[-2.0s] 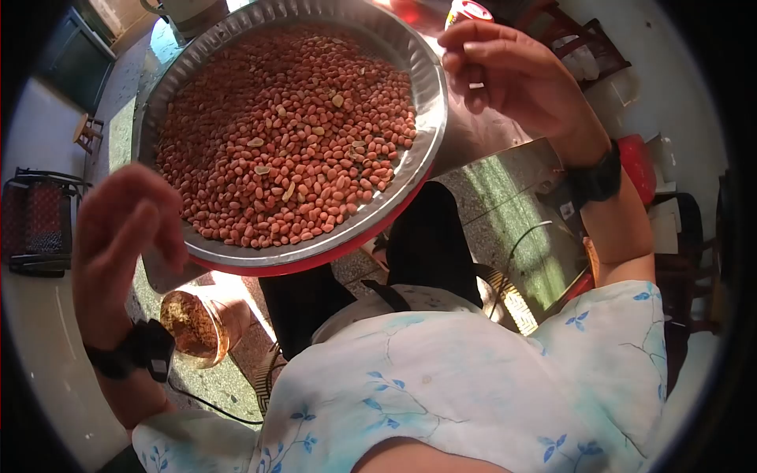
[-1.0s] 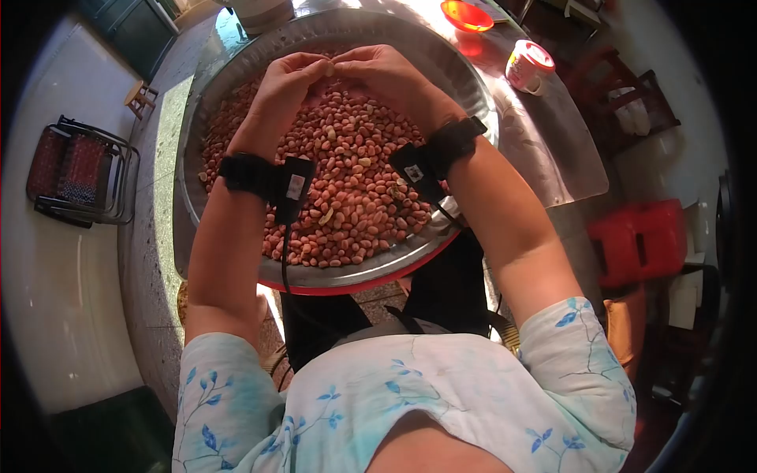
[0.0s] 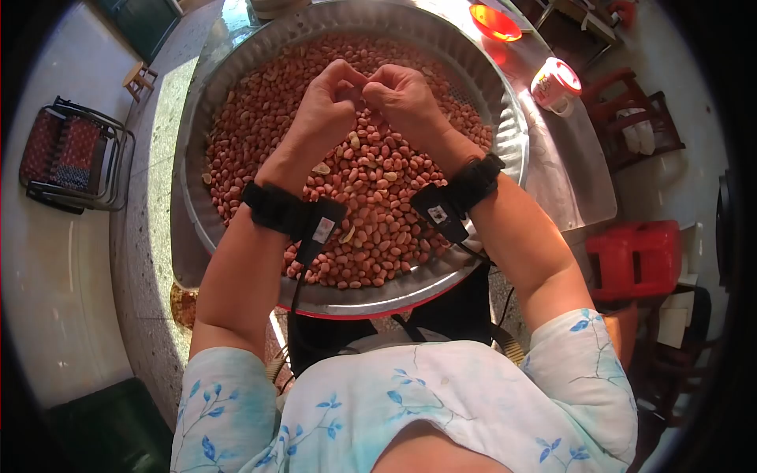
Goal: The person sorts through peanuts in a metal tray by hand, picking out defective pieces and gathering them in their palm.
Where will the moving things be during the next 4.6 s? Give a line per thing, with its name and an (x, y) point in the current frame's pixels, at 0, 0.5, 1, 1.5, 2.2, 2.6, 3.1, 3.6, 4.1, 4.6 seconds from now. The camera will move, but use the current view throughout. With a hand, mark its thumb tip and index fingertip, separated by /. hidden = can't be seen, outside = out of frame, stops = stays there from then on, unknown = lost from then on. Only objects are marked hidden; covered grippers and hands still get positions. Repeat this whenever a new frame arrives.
left hand: (356, 95)/(364, 85) (357, 80)/(360, 74) (342, 68)/(357, 61) (336, 112)/(325, 109) (348, 92)/(341, 89) (369, 84)/(372, 80) (338, 176)/(340, 156) (359, 107)/(370, 105) (384, 122)/(387, 114) (359, 96)/(352, 101)
right hand: (363, 83)/(365, 91) (369, 77)/(363, 84) (370, 73)/(364, 76) (374, 95)/(371, 92) (364, 90)/(360, 100) (377, 62)/(364, 81) (411, 91)/(427, 91) (403, 85)/(410, 92) (416, 79)/(421, 95) (443, 64)/(440, 68)

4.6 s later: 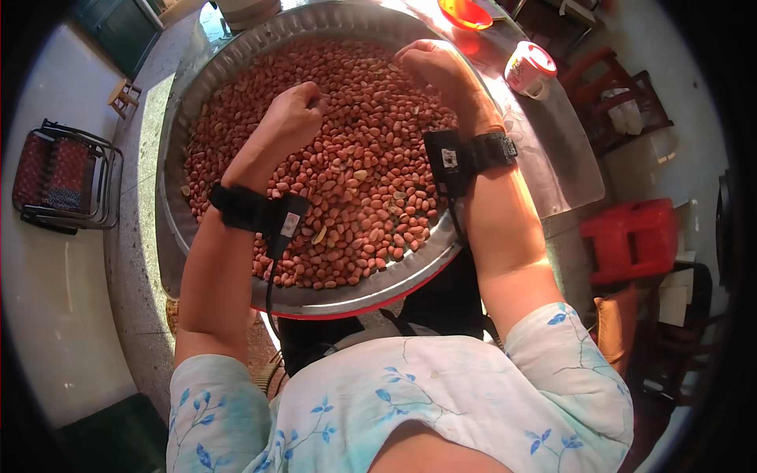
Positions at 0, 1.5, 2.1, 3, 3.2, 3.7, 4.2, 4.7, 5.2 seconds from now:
left hand: (321, 99)/(316, 103) (281, 67)/(286, 67) (283, 68)/(286, 69) (334, 182)/(322, 176) (324, 238)/(312, 226) (385, 201)/(374, 203) (397, 199)/(385, 195) (426, 198)/(421, 191) (420, 177)/(418, 171)
right hand: (402, 57)/(401, 61) (382, 42)/(395, 50) (375, 66)/(378, 69) (412, 179)/(412, 173) (410, 197)/(409, 189) (427, 168)/(431, 155) (446, 167)/(447, 164) (452, 188)/(453, 180) (474, 147)/(476, 153)

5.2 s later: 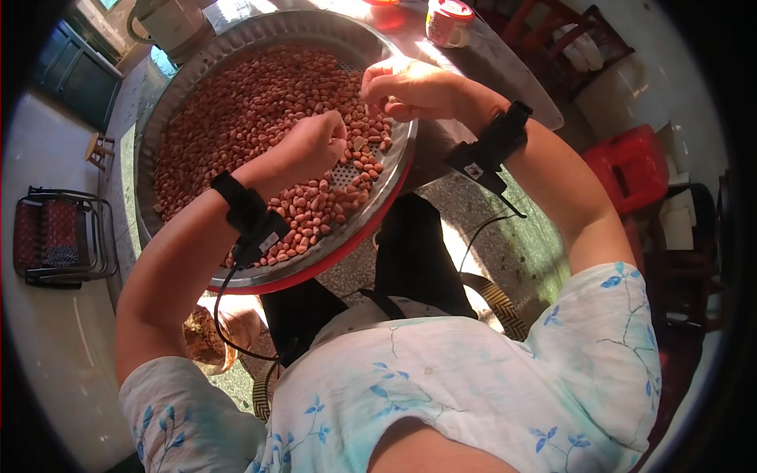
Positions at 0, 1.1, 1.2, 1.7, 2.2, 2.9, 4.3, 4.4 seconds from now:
handful of defective peanuts and shell bits: hidden (232, 101) (227, 95) (255, 84) (275, 76) (248, 101) (257, 106) (258, 102)
left hand: (341, 141)/(338, 136) (208, 46)/(208, 45) (215, 53)/(218, 48) (254, 173)/(256, 171) (254, 101)/(252, 101) (235, 88)/(235, 82) (190, 87)/(191, 86) (191, 103)/(193, 100)
right hand: (368, 95)/(374, 100) (208, 60)/(197, 72) (208, 87)/(200, 91) (275, 35)/(265, 47) (264, 51)/(258, 62) (242, 79)/(238, 89) stops

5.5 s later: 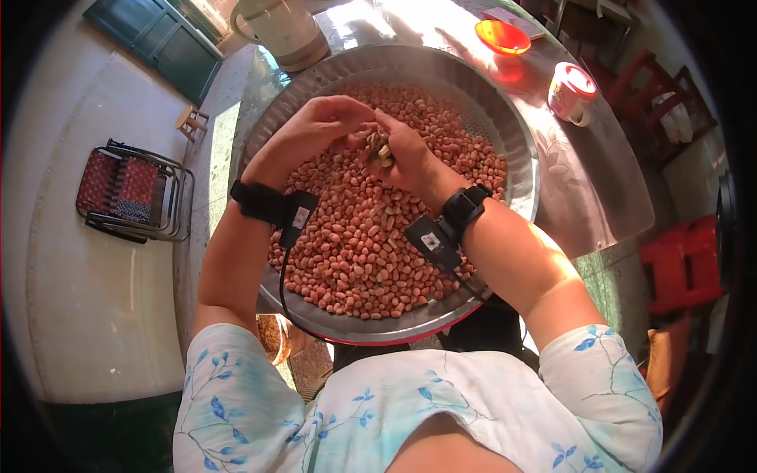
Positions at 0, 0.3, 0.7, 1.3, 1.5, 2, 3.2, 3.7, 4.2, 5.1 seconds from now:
handful of defective peanuts and shell bits: (381, 148) (384, 145) (379, 150) hidden hidden hidden (402, 132) (404, 130) stops
left hand: (361, 117)/(371, 115) (338, 152)/(339, 148) (322, 109)/(326, 105) (429, 135)/(431, 130) (456, 174)/(461, 163) (419, 115)/(417, 109) (374, 96)/(372, 92) (400, 83)/(405, 80) (397, 76)/(401, 70) (421, 103)/(417, 102)
right hand: (376, 108)/(354, 125) (377, 115)/(368, 127) (372, 119)/(358, 133) (333, 120)/(335, 152) (334, 129)/(336, 156) (376, 87)/(366, 122) (413, 102)/(395, 113) (414, 100)/(397, 112) (413, 103)/(395, 113) (430, 99)/(405, 103)

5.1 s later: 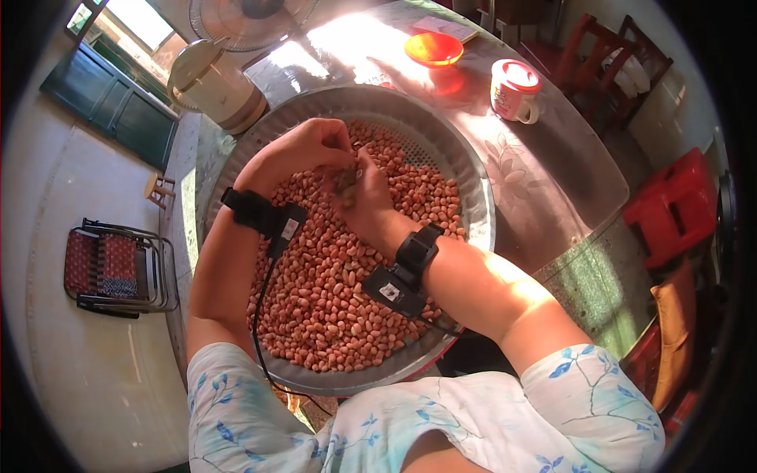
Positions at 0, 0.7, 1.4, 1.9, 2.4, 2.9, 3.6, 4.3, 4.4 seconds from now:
handful of defective peanuts and shell bits: (345, 181) (336, 190) (325, 200) (329, 192) (326, 195) (317, 223) (324, 194) (343, 165) (346, 158)
left hand: (352, 155)/(349, 154) (336, 143)/(334, 140) (243, 187)/(248, 180) (284, 234)/(286, 223) (303, 252)/(297, 248) (278, 223)/(273, 223) (281, 214)/(278, 200) (278, 229)/(277, 222) (321, 223)/(319, 214)
right hand: (363, 145)/(338, 157) (342, 163)/(329, 172) (314, 172)/(307, 182) (318, 166)/(311, 175) (311, 167)/(306, 177) (298, 197)/(295, 214) (312, 165)/(307, 182) (333, 139)/(325, 153) (338, 131)/(329, 144)

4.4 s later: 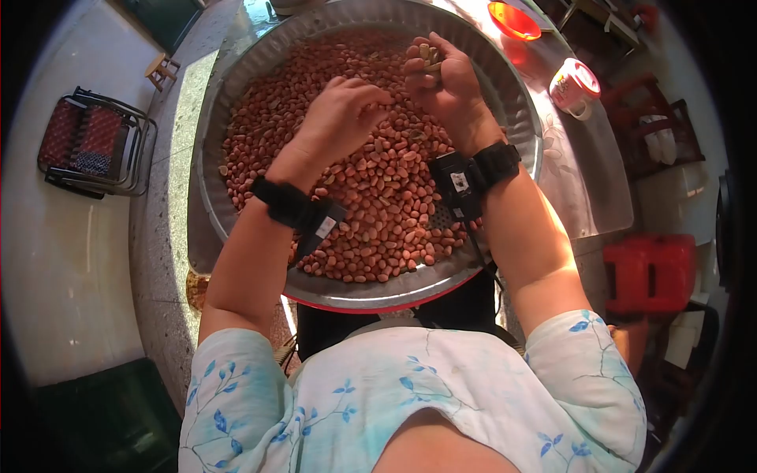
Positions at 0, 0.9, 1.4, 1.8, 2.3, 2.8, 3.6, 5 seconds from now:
handful of defective peanuts and shell bits: (429, 59) (418, 76) (386, 89) (389, 83) (389, 87) (382, 91) (379, 88) (386, 97)
left hand: (378, 108)/(381, 98) (353, 72)/(355, 65) (293, 68)/(289, 70) (281, 99)/(282, 95) (275, 102)/(269, 101) (256, 111)/(260, 106) (261, 69)/(268, 68) (341, 78)/(338, 86)
right hand: (432, 33)/(420, 39) (422, 43)/(407, 49) (387, 56)/(368, 68) (392, 53)/(376, 63) (391, 53)/(374, 67) (381, 58)/(368, 72) (378, 53)/(360, 69) (389, 58)/(368, 75)

